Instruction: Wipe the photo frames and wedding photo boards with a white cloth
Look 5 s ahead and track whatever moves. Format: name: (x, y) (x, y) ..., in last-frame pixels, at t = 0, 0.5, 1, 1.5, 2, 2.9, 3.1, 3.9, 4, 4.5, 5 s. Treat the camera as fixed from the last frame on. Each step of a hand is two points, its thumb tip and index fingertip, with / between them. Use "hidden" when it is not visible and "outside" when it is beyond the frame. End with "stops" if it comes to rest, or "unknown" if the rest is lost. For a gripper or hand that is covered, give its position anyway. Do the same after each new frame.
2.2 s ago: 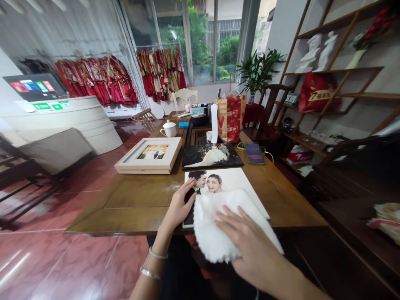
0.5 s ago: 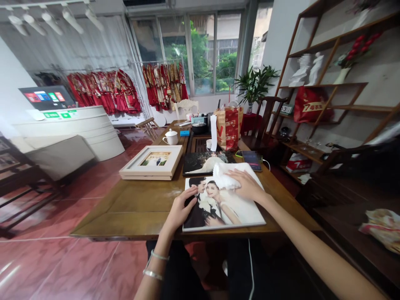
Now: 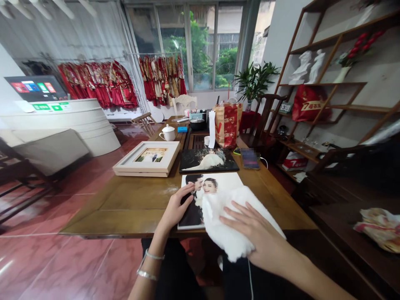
white cloth: (238, 219) (234, 179) (233, 196) (229, 192) (238, 179) (244, 187) (232, 194) (243, 185) (233, 180) (217, 179) (234, 213)
right hand: (249, 244)/(220, 216) (226, 196)/(218, 177) (235, 216)/(218, 194) (228, 216)/(212, 192) (232, 193)/(223, 177) (238, 200)/(231, 183) (217, 210)/(216, 187) (236, 193)/(229, 182) (223, 188)/(219, 180) (213, 189)/(207, 177) (249, 241)/(221, 216)

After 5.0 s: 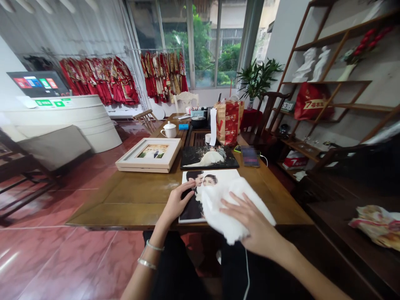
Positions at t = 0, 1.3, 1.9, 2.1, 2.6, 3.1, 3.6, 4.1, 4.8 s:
white cloth: (233, 208) (235, 190) (230, 214) (232, 206) (229, 189) (243, 193) (212, 225) (242, 184) (232, 202)
right hand: (246, 234)/(219, 210) (237, 206)/(221, 188) (236, 239)/(212, 208) (239, 229)/(217, 205) (222, 209)/(211, 187) (244, 210)/(228, 190) (207, 252)/(194, 217) (237, 196)/(228, 181) (241, 226)/(217, 204)

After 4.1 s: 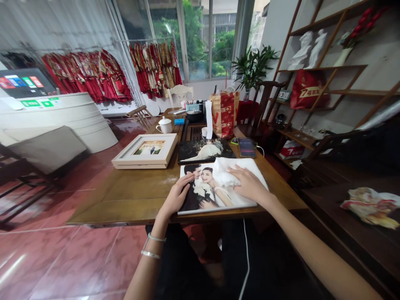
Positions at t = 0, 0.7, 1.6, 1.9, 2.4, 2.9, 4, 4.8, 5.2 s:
white cloth: (239, 174) (230, 192) (231, 198) (226, 164) (227, 202) (220, 165) (218, 209) (219, 208) (238, 170)
right hand: (235, 186)/(225, 173) (239, 214)/(215, 195) (236, 221)/(212, 197) (219, 177)/(212, 164) (236, 224)/(210, 200) (212, 173)/(207, 164) (224, 233)/(200, 207) (232, 234)/(206, 211) (229, 183)/(224, 168)

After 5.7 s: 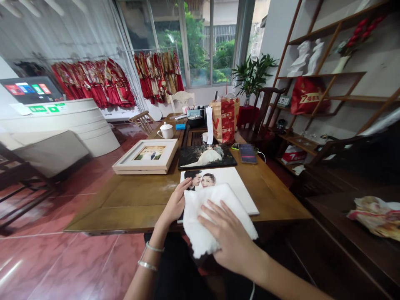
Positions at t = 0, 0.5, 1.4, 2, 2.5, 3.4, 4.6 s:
white cloth: (216, 217) (236, 173) (213, 221) (235, 170) (240, 215) (230, 213) (238, 179)
right hand: (217, 248)/(197, 218) (227, 184)/(222, 170) (209, 251)/(192, 220) (234, 181)/(223, 168) (255, 240)/(222, 214) (243, 239)/(213, 214) (226, 192)/(222, 176)

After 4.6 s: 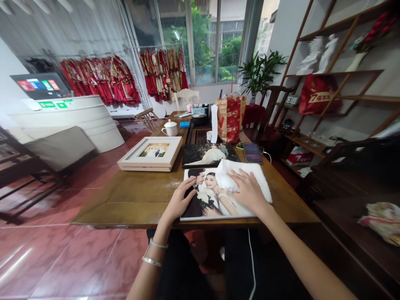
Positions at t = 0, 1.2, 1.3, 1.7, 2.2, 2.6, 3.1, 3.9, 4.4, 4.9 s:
white cloth: (243, 179) (239, 198) (240, 187) (199, 170) (236, 172) (232, 196) (232, 189) (231, 188) (239, 175) (227, 216)
right hand: (230, 191)/(226, 175) (231, 212)/(221, 192) (227, 196)/(225, 183) (193, 177)/(191, 172) (234, 188)/(223, 173) (244, 217)/(220, 198) (232, 211)/(216, 190) (230, 211)/(214, 189) (235, 191)/(226, 174) (246, 243)/(212, 218)

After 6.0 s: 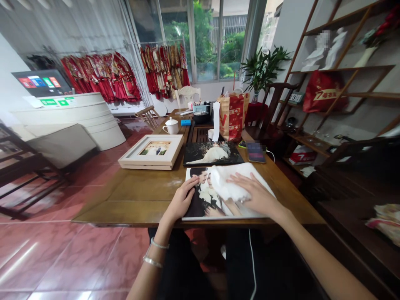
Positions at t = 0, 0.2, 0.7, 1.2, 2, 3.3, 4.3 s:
white cloth: (238, 182) (240, 171) (215, 218) (248, 184) (231, 169) (231, 207) (227, 217)
right hand: (244, 200)/(226, 182) (230, 185)/(224, 169) (203, 248)/(193, 211) (239, 195)/(233, 180) (226, 180)/(221, 167) (234, 233)/(214, 204) (226, 244)/(209, 210)

